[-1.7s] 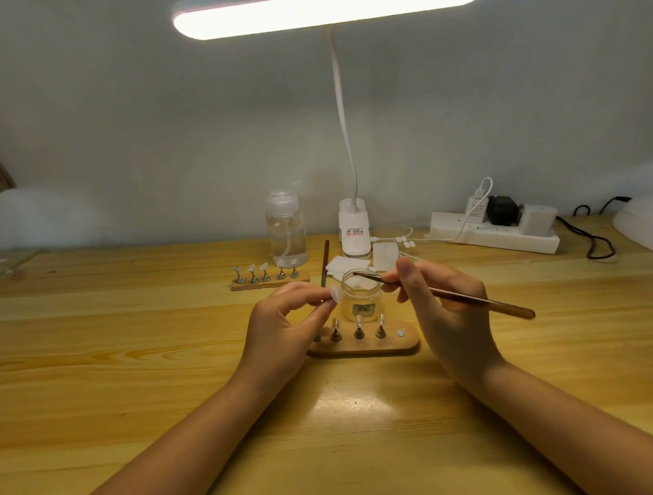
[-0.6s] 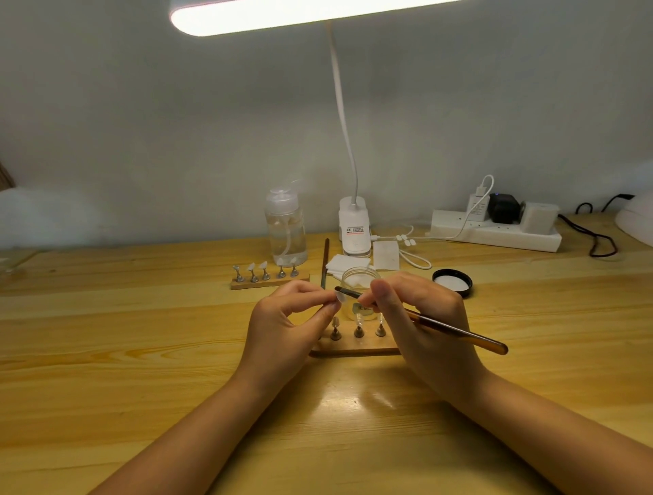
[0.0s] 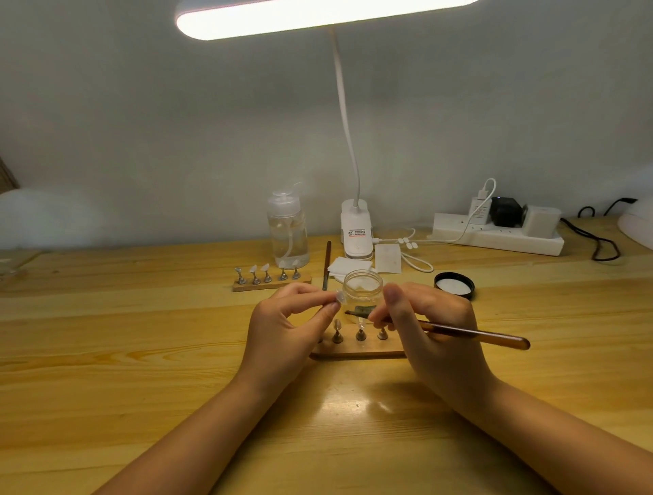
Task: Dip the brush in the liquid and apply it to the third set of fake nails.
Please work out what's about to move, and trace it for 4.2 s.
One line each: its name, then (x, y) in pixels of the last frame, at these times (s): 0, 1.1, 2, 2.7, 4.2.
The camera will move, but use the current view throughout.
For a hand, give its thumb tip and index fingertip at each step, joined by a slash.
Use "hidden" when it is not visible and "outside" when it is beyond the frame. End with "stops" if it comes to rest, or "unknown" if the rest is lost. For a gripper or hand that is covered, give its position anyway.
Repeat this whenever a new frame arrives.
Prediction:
right hand: (393, 282)/(369, 310) (397, 274)/(369, 294) (412, 277)/(377, 297) (395, 283)/(367, 297) (393, 285)/(371, 306)

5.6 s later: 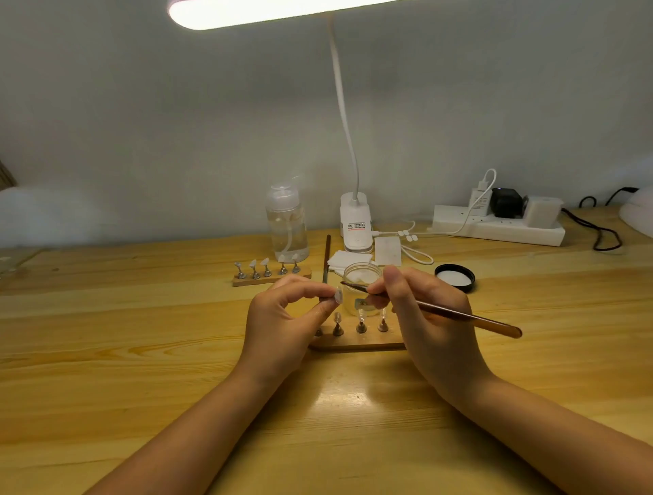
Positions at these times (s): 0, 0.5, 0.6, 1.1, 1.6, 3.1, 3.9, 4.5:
copper-handled nail brush: (432, 308) (439, 312) (434, 308) (427, 311) (429, 302) (435, 311) (448, 296) (444, 297)
right hand: (389, 273)/(366, 288) (387, 272)/(365, 295) (385, 267)/(364, 287) (385, 277)/(359, 292) (391, 269)/(368, 279) (382, 277)/(363, 295) (406, 257)/(378, 283) (401, 258)/(374, 285)

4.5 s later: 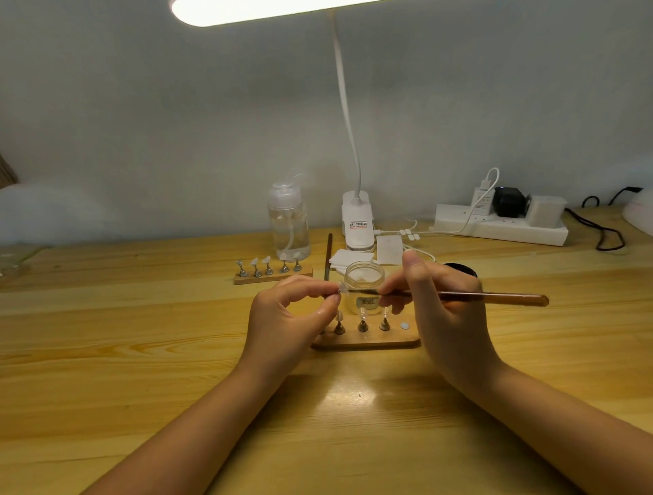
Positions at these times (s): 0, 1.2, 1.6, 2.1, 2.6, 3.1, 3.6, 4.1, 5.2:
copper-handled nail brush: (447, 296) (449, 298) (448, 297) (434, 297) (431, 300) (441, 304) (443, 304) (448, 301) (439, 314)
right hand: (404, 256)/(376, 283) (413, 260)/(381, 292) (409, 255)/(381, 292) (397, 253)/(369, 281) (398, 259)/(365, 286) (403, 261)/(373, 298) (412, 262)/(378, 297) (419, 261)/(380, 295) (405, 271)/(372, 305)

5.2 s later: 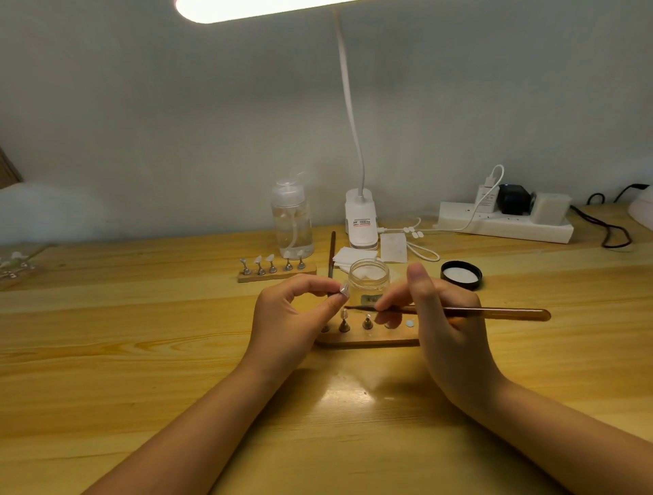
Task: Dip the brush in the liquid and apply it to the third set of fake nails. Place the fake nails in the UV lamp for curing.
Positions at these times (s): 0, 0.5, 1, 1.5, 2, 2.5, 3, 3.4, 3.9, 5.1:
copper-handled nail brush: (448, 311) (446, 302) (439, 314) (464, 294) (413, 309) (466, 288) (463, 291) (444, 304) (430, 303) (430, 303)
clear fake nail tip: (344, 292) (345, 293) (345, 290) (348, 288) (360, 297) (413, 296) (412, 313) (414, 310) (449, 267) outside
oval wooden stand with fake nails: (367, 331) (367, 331) (367, 331) (367, 331) (367, 331) (370, 330) (371, 330) (370, 326) (402, 295) outside
left hand: (349, 295)/(351, 285) (346, 298)/(350, 289) (346, 297)/(351, 286) (353, 297)/(354, 286) (366, 311)/(370, 292) (359, 344)/(345, 291) (355, 349)/(352, 300) (355, 341)/(345, 292) (386, 319)/(351, 267) outside
right hand: (411, 268)/(378, 302) (405, 260)/(378, 284) (395, 273)/(366, 300) (419, 252)/(397, 266) (349, 307)/(360, 274) (406, 307)/(415, 269) (402, 304)/(416, 275) (429, 290)/(403, 269) (469, 238)/(452, 235) outside

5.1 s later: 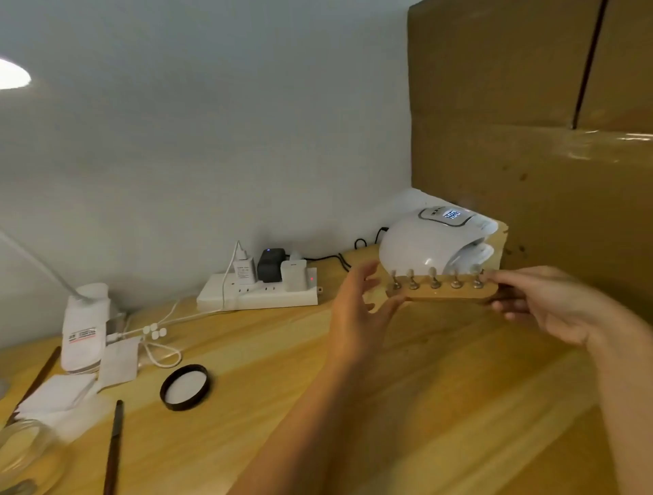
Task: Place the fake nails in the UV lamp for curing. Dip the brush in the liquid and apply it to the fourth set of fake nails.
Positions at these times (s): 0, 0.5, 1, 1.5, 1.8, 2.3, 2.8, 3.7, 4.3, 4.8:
copper-handled nail brush: (110, 475) (110, 475) (110, 475) (110, 475) (110, 475) (110, 475) (110, 475) (110, 475) (118, 483) (104, 398)
clear fake nail tip: (476, 270) (528, 282) hidden hidden hidden hidden hidden hidden hidden hidden
oval wooden stand with fake nails: (441, 288) (498, 290) (473, 272) (462, 267) hidden hidden hidden hidden hidden hidden
rectangular wooden stand with fake nails: outside outside outside outside outside outside outside outside outside (83, 492)
left hand: (408, 299)/(381, 260) (357, 288)/(372, 294) (352, 300)/(353, 275) (351, 299)/(354, 272) (349, 299)/(351, 274) (348, 299)/(350, 276) (345, 280)/(359, 299) outside outside outside
right hand: (476, 275)/(473, 286) (538, 292)/(528, 295) (493, 279)/(485, 282) (469, 258)/(471, 252) (484, 233)/(467, 228) (450, 215)/(434, 211) (441, 151)/(427, 159) (88, 293)/(96, 335) (81, 482)/(101, 460) (59, 400)/(24, 403)

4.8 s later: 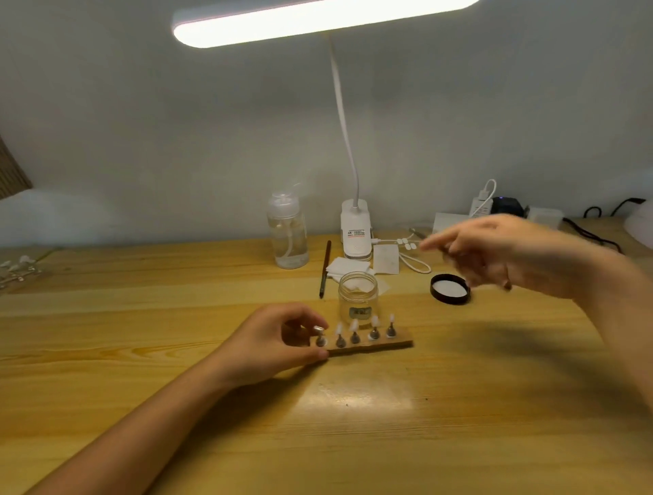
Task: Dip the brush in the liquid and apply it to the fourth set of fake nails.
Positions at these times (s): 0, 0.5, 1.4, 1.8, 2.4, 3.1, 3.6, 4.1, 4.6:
copper-handled nail brush: (471, 259) (475, 224) (396, 234) (390, 244) (386, 245) (404, 235) (413, 236) (432, 226) (431, 233)
rectangular wooden stand with fake nails: (360, 341) (382, 337) (378, 336) stops
left hand: (329, 350)/(333, 324) (347, 345)/(353, 324) (357, 333)/(357, 329) (357, 337)/(359, 332) (356, 336)/(359, 330) (339, 335)/(341, 328) (347, 336)/(353, 317) (357, 337)/(357, 330) (356, 338)/(360, 332)
right hand: (441, 252)/(416, 249) (449, 183)/(429, 220) (344, 233)/(371, 248) (347, 254)/(367, 257) (343, 249)/(366, 260) (362, 224)/(383, 242) (372, 227)/(393, 242) (394, 214)/(411, 233) (395, 218)/(410, 238)

